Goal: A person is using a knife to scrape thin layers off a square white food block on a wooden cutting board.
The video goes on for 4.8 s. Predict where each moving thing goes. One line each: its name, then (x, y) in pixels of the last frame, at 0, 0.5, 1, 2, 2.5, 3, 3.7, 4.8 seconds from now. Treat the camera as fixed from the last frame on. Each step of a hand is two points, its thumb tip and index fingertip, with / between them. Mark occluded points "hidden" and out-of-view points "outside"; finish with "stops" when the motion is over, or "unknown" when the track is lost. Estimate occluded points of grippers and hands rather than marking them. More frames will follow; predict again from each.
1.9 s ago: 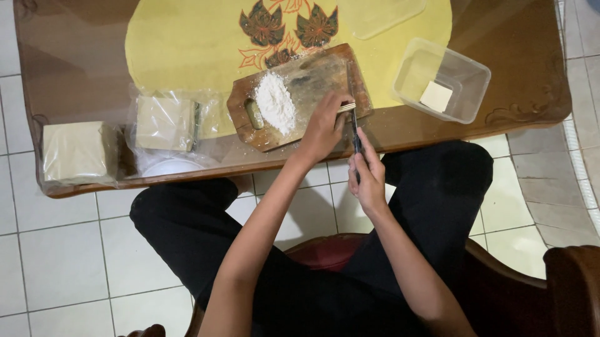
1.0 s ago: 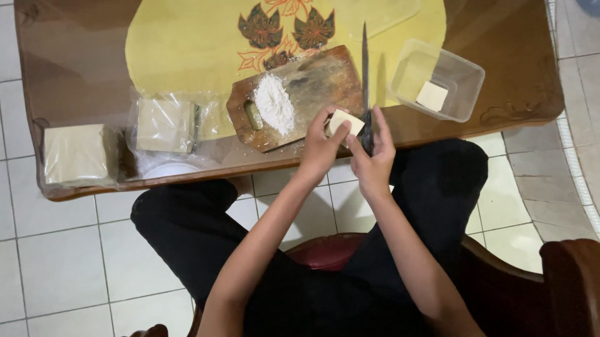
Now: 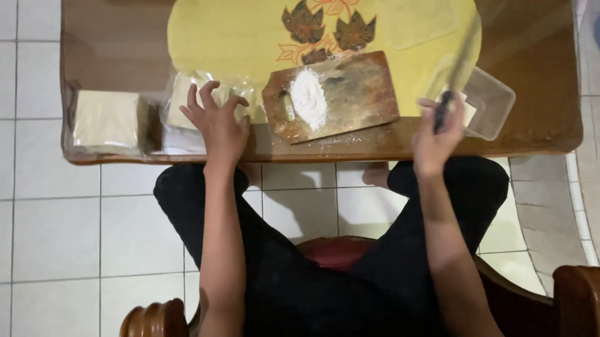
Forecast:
black-handled knife: (457, 70) (367, 81) (366, 81) (366, 82) (362, 87) (362, 97) (372, 79) (344, 109)
large square pastry sheet: hidden hidden hidden hidden (205, 93) (258, 99) (332, 113) (325, 113)
left hand: (243, 119)/(242, 109) (224, 111)/(211, 86) (221, 114)/(215, 96) (217, 110)/(212, 106) (211, 111)/(214, 111) (243, 100)/(244, 103) (312, 108)/(318, 102) (329, 117)/(338, 83)
right hand: (424, 111)/(454, 92) (370, 121)/(375, 99) (372, 121)/(374, 100) (372, 122)/(379, 94) (369, 126)/(379, 94) (367, 136)/(378, 104) (356, 127)/(379, 99) (357, 139)/(351, 116)

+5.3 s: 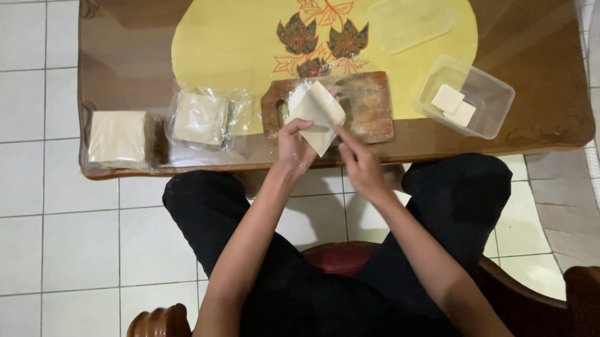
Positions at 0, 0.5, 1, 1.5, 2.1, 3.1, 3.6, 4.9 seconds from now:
black-handled knife: (326, 117) (324, 128) (335, 112) (340, 110) (323, 123) (341, 121) (322, 124) (341, 113)
left hand: (316, 119)/(324, 103) (316, 121)/(325, 108) (314, 124)/(322, 113) (310, 119)/(319, 106) (313, 115)/(320, 99) (307, 115)/(317, 99) (313, 121)/(324, 95) (304, 117)/(311, 103)
right hand: (340, 145)/(332, 126) (336, 150)/(329, 132) (347, 133)/(340, 113) (350, 142)/(346, 122) (341, 151)/(331, 132) (350, 151)/(344, 132) (341, 150)/(332, 132) (353, 138)/(345, 120)

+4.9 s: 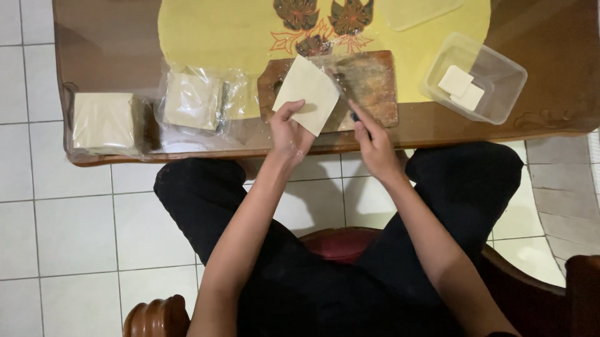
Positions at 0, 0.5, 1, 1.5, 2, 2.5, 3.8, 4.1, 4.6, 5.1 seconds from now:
black-handled knife: (344, 94) (363, 73) (376, 61) (325, 107) (339, 100) (333, 103) (337, 92) (321, 115) (332, 100) (360, 93)
large square pastry sheet: (307, 95) (310, 94) (326, 104) (317, 102) (313, 102) (316, 102) (322, 105) stops
left hand: (304, 97)/(312, 82) (306, 96)/(312, 82) (324, 104)/(327, 94) (309, 113)/(311, 100) (312, 109)/(313, 98) (311, 109)/(312, 98) (320, 104)/(325, 91) (319, 98)/(327, 74) (319, 101)/(329, 84) (325, 99)/(336, 79)
right hand: (356, 121)/(348, 101) (375, 106)/(372, 86) (355, 112)/(382, 83) (344, 132)/(333, 117) (349, 121)/(342, 100) (345, 129)/(338, 111) (351, 131)/(349, 109) (338, 136)/(327, 119) (350, 125)/(341, 107) (367, 117)/(363, 96)

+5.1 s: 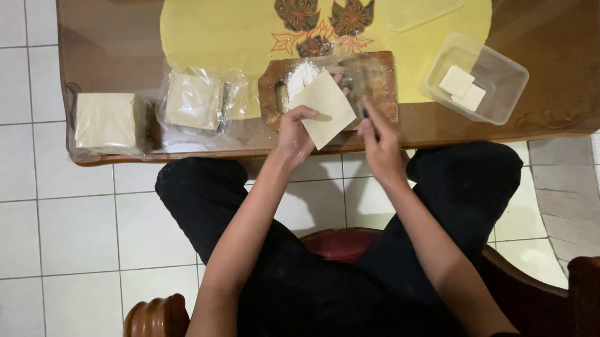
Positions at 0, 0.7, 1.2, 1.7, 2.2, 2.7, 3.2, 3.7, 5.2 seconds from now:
black-handled knife: (359, 96) (348, 88) (314, 106) (320, 110) (343, 96) (354, 79) (372, 70) (349, 83) (359, 91)
left hand: (325, 102)/(335, 82) (317, 109)/(328, 85) (318, 116)/(324, 90) (317, 118)/(325, 103) (323, 117)/(325, 95) (318, 107)/(327, 87) (320, 107)/(326, 75) (315, 111)/(319, 101) (316, 114)/(323, 73)
right hand: (367, 119)/(363, 99) (340, 143)/(361, 112) (340, 136)/(330, 119) (340, 138)/(329, 119) (353, 117)/(346, 97) (370, 118)/(365, 98) (357, 122)/(378, 92) (358, 127)/(360, 106) (360, 114)/(359, 92)

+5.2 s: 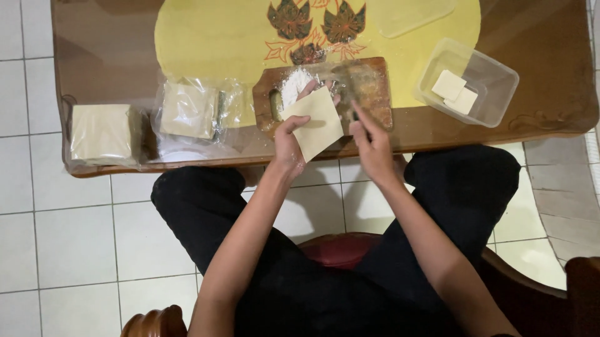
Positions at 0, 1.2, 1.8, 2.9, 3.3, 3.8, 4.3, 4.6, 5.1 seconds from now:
black-handled knife: (352, 96) (359, 93) (341, 111) (340, 110) (339, 104) (364, 80) (374, 81) (323, 115) (330, 103)
large square pastry sheet: (312, 123) (327, 108) (332, 106) (323, 119) (321, 122) (325, 124) (326, 118) (322, 117) (319, 120)
left hand: (310, 121)/(315, 80) (312, 129)/(312, 104) (320, 117)/(316, 89) (316, 111)/(326, 102) (317, 117)/(323, 108) (319, 115)/(323, 85) (322, 116)/(324, 97) (314, 130)/(314, 112) (313, 126)/(314, 111)
right hand: (354, 119)/(352, 98) (370, 129)/(368, 109) (355, 134)/(348, 115) (348, 129)/(343, 110) (349, 125)/(342, 105) (354, 126)/(373, 95) (359, 128)/(378, 103) (340, 144)/(333, 126) (346, 134)/(338, 115)

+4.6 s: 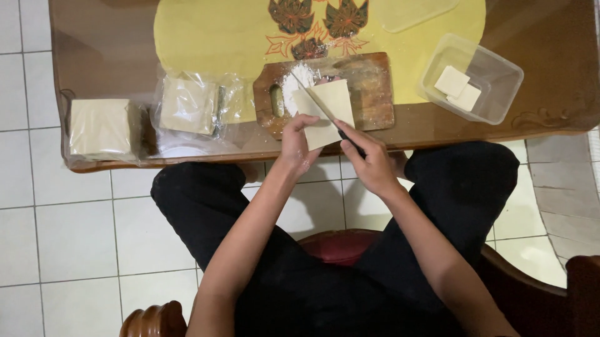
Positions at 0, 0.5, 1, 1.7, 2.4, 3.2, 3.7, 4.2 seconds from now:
black-handled knife: (324, 110) (331, 99) (357, 87) (360, 98) (318, 114) (331, 108) (341, 103) (329, 109)
large square pastry sheet: (323, 113) (320, 116) (323, 114) (341, 105) (317, 102) (311, 100) stops
left hand: (315, 126)/(315, 107) (314, 122)/(315, 106) (316, 118)/(316, 100) (319, 106)/(332, 97) (309, 103)/(315, 89) (301, 100)/(315, 89) (301, 97)/(319, 88) (296, 96)/(315, 86)
right hand: (341, 140)/(334, 122) (347, 131)/(340, 111) (359, 119)/(363, 96) (349, 122)/(362, 101) (344, 144)/(334, 127) (343, 132)/(336, 113) (350, 125)/(344, 105) (346, 137)/(337, 117)

